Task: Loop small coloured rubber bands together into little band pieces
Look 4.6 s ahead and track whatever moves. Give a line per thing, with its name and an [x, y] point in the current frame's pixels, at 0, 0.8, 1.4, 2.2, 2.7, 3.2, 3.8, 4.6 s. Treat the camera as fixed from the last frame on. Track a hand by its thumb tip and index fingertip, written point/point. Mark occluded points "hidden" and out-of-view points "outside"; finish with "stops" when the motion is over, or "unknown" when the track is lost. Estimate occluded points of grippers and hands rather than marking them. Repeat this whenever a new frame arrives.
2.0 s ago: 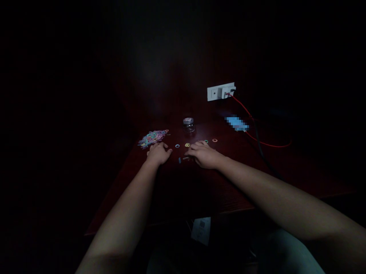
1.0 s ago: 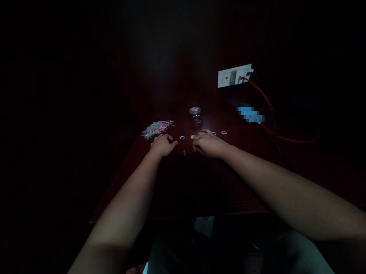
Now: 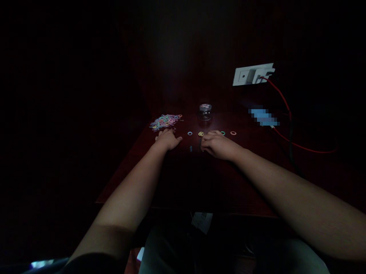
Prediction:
pink rubber band piece: hidden [176, 131] [193, 130] [206, 138] [212, 139] [209, 138] [210, 137] [231, 145]
left hand: [182, 137]/[175, 132] [177, 133]/[176, 131] [192, 132]/[189, 131] [203, 139]/[203, 137] [180, 131]/[178, 125] [206, 140]/[207, 135] [205, 139]/[206, 139] [201, 137]/[203, 137]
right hand: [204, 149]/[203, 152] [219, 138]/[210, 137] [221, 136]/[217, 134] [214, 138]/[213, 139] [213, 140]/[214, 140] [211, 140]/[210, 141] [214, 139]/[212, 138] [234, 137]/[232, 138]

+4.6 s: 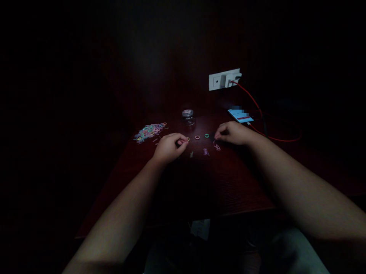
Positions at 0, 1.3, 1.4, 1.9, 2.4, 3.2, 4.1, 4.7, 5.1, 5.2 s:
purple rubber band piece: [186, 142] [198, 145] stops
left hand: [186, 142]/[188, 142] [198, 150]/[197, 146] [197, 148]/[197, 148] [195, 147]/[194, 149] stops
right hand: [217, 138]/[215, 139] [199, 143]/[197, 143] [197, 143]/[196, 143] [197, 141]/[197, 142] [197, 141]/[198, 142] [199, 145]/[198, 146] stops

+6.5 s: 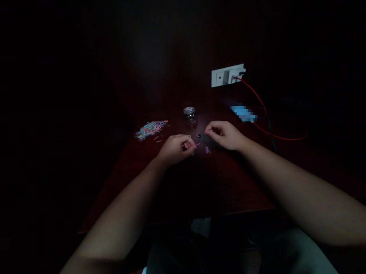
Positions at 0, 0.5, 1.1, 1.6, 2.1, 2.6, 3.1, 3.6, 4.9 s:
purple rubber band piece: [198, 145] [198, 146] [199, 147] [199, 147] [198, 147] [199, 144] [207, 145] [208, 149] hidden
left hand: [194, 147]/[194, 148] [194, 147]/[194, 148] [195, 148]/[195, 149] [196, 148]/[196, 148] [195, 148]/[195, 148] [195, 146]/[196, 147] [191, 143]/[191, 143] [161, 142]/[159, 139] [190, 139]/[191, 140]
right hand: [207, 134]/[206, 136] [231, 112]/[233, 111] [227, 111]/[232, 110] [202, 141]/[204, 140] [202, 147]/[201, 146] [202, 144]/[202, 144] [210, 143]/[209, 144] [212, 146]/[212, 147] [201, 141]/[199, 141]

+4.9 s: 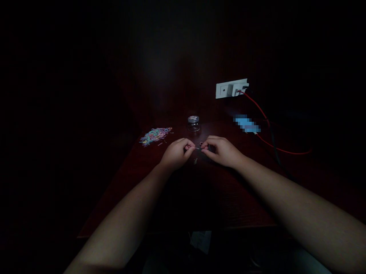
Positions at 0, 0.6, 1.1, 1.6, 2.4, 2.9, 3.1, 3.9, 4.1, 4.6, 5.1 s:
pink rubber band piece: [198, 148] [200, 150] [200, 150] [200, 152] [201, 154] [201, 153] [201, 153] [201, 153] [201, 153] [201, 152] [201, 156]
left hand: [193, 148]/[194, 149] [197, 151]/[197, 150] [196, 151]/[196, 151] [196, 152]/[196, 153] [196, 154]/[196, 154] [196, 153]/[196, 154] [196, 153]/[196, 153] [196, 154]/[197, 154] stops
right hand: [203, 151]/[202, 150] [205, 150]/[203, 152] [207, 147]/[206, 149] [225, 130]/[219, 130] [214, 156]/[210, 156] [214, 155]/[213, 157] [210, 155]/[210, 158] [219, 135]/[212, 134] [229, 124]/[225, 123] [221, 130]/[219, 133] [205, 158]/[203, 159]

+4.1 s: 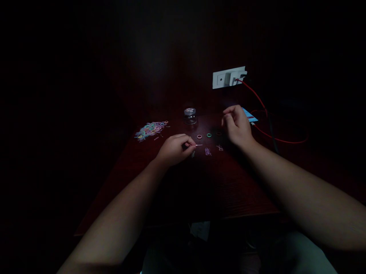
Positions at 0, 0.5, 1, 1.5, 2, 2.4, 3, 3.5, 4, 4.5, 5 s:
right hand: [226, 113]/[222, 113] [218, 121]/[216, 124] [203, 150]/[200, 151] [200, 149]/[198, 149] [200, 149]/[199, 151] [200, 150]/[202, 151] [202, 146]/[201, 147] [201, 147]/[202, 148] [200, 148]/[202, 148] [199, 148]/[202, 148] [202, 146]/[201, 146]

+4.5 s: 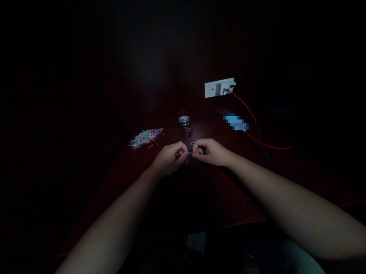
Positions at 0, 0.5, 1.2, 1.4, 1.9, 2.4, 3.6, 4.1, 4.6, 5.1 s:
pink rubber band piece: [190, 154] [191, 152] [214, 153] [214, 153] [213, 154] [213, 153] [217, 154] [217, 154] hidden hidden
left hand: [187, 153]/[186, 155] [186, 153]/[187, 154] [185, 154]/[186, 154] [185, 154]/[186, 154] [185, 154]/[186, 154] [185, 154]/[186, 154] [150, 148]/[149, 149] [151, 145]/[150, 148] [187, 151]/[186, 153] [187, 153]/[187, 153]
right hand: [193, 156]/[195, 156] [196, 154]/[195, 154] [222, 155]/[221, 154] [221, 157]/[220, 156] [218, 150]/[219, 153] [213, 155]/[213, 153] [216, 148]/[216, 149] [216, 145]/[215, 147] [194, 155]/[192, 151] [195, 152]/[196, 155]

